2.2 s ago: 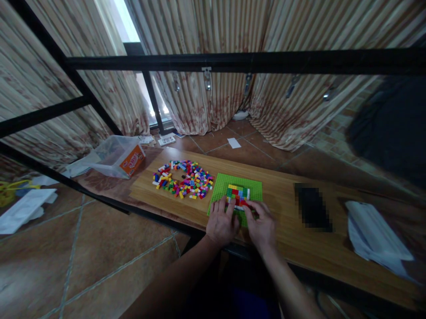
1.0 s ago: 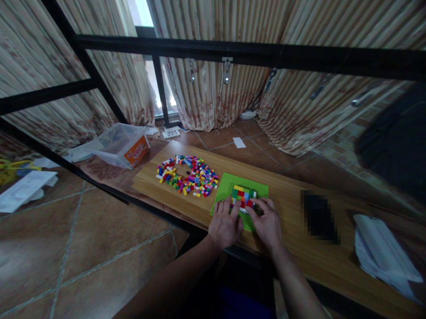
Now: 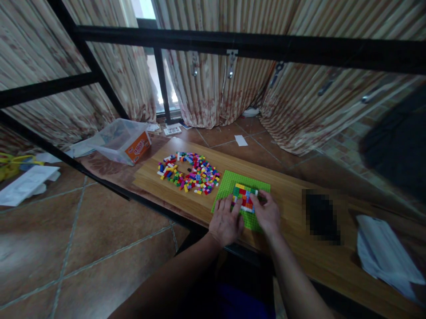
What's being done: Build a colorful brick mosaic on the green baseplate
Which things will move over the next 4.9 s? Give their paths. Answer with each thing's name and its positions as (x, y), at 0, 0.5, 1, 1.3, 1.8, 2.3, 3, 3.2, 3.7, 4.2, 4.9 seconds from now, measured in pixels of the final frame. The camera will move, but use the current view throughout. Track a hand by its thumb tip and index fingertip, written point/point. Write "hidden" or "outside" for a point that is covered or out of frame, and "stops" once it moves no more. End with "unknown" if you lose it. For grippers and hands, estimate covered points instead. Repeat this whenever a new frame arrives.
yellow brick: hidden hidden hidden hidden (185, 190) (238, 215) (256, 208) stops
left hand: (241, 219)/(242, 200) (241, 219)/(242, 200) (199, 201)/(196, 190) (187, 192)/(182, 187) (191, 193)/(190, 188) (237, 220)/(239, 216) (210, 203)/(214, 203) stops
right hand: (252, 194)/(257, 191) (251, 194)/(255, 191) (274, 204)/(275, 201) (278, 216)/(277, 211) (278, 215)/(275, 211) (243, 218)/(238, 214) (256, 205)/(254, 205) (254, 203)/(254, 204) (252, 202)/(253, 204) (251, 203)/(253, 206) (241, 209)/(258, 199)

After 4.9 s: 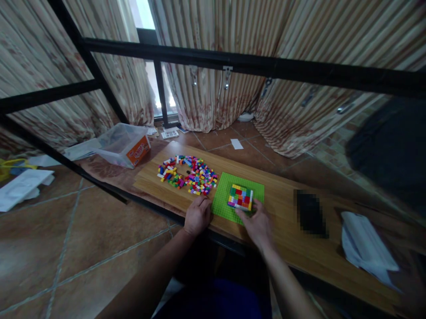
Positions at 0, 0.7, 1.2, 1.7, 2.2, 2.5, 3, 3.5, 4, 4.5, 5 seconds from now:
green baseplate with brick mosaic: (239, 199) (239, 201) (257, 209) (240, 206) stops
light blue brick: hidden hidden hidden hidden hidden hidden (207, 178) (258, 204) (250, 196) stops
right hand: (238, 208)/(253, 199) (227, 199)/(254, 189) (253, 214)/(264, 190) (247, 212)/(237, 186) (208, 183)/(204, 176) (191, 178)/(194, 176) (207, 180)/(205, 176) (258, 203)/(258, 200) (252, 195)/(251, 194) (250, 200)/(252, 195) (251, 199)/(249, 194)

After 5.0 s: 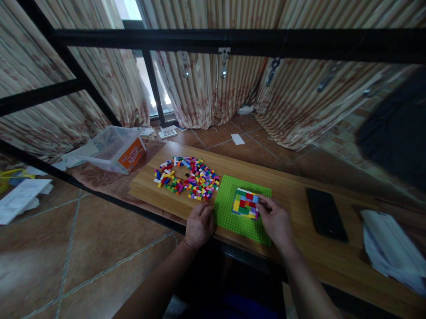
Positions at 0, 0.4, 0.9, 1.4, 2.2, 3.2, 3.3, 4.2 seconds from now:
small brick: hidden hidden hidden hidden hidden hidden (198, 189) (269, 211)
right hand: (258, 203)/(255, 197) (259, 202)/(261, 195) (258, 198)/(262, 194) (256, 197)/(260, 195) (278, 200)/(276, 200) (200, 191)/(194, 190) (200, 190)/(196, 190) (269, 213)/(270, 210)

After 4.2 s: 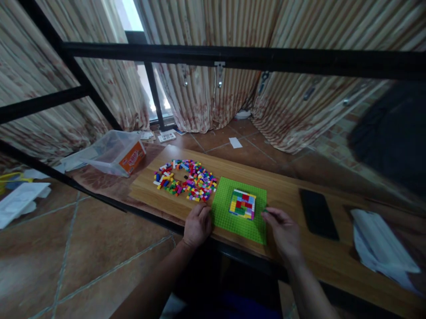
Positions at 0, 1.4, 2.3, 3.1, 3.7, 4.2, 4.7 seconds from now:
small brick: (264, 211) (257, 201) (255, 198) hidden hidden hidden hidden
left hand: (208, 214)/(213, 211) (208, 214)/(213, 211) (209, 216)/(214, 211) (208, 217)/(213, 213) (209, 218)/(214, 215) (210, 219)/(214, 214) (203, 212)/(206, 205)
right hand: (264, 212)/(265, 210) (258, 201)/(260, 192) (254, 197)/(257, 195) (262, 195)/(263, 194) (209, 201)/(203, 199) stops

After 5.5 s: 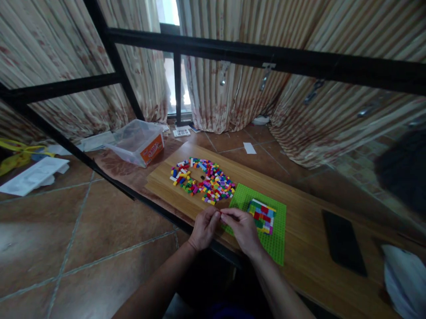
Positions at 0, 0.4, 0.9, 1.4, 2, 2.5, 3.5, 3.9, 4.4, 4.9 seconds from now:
long red brick: hidden hidden hidden (209, 170) (288, 235) (289, 238) (274, 219) (274, 222) stops
left hand: (221, 213)/(222, 222) (225, 208)/(222, 218) (223, 205)/(222, 211) stops
right hand: (221, 215)/(219, 212) (226, 203)/(223, 202) (208, 177)/(208, 165) (205, 172)/(206, 164) (295, 242)/(292, 235) (295, 243)/(288, 240) (270, 220)/(271, 221) (276, 216)/(272, 219) (273, 216)/(272, 219) (273, 219)/(271, 220)

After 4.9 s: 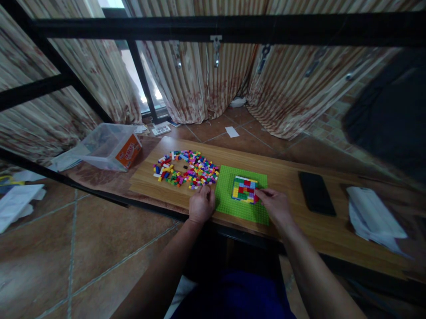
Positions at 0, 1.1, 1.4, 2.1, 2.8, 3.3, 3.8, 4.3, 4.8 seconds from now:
small dark brick: hidden hidden hidden hidden (215, 177) (230, 177) (261, 189) (256, 188) (257, 188)
right hand: (255, 190)/(255, 192) (253, 192)/(254, 195) (252, 191)/(253, 194) (234, 187)/(231, 186) (214, 179)/(215, 179) (230, 176)/(227, 177) (260, 189)/(259, 188) (255, 189)/(255, 188) (255, 187)/(256, 187)

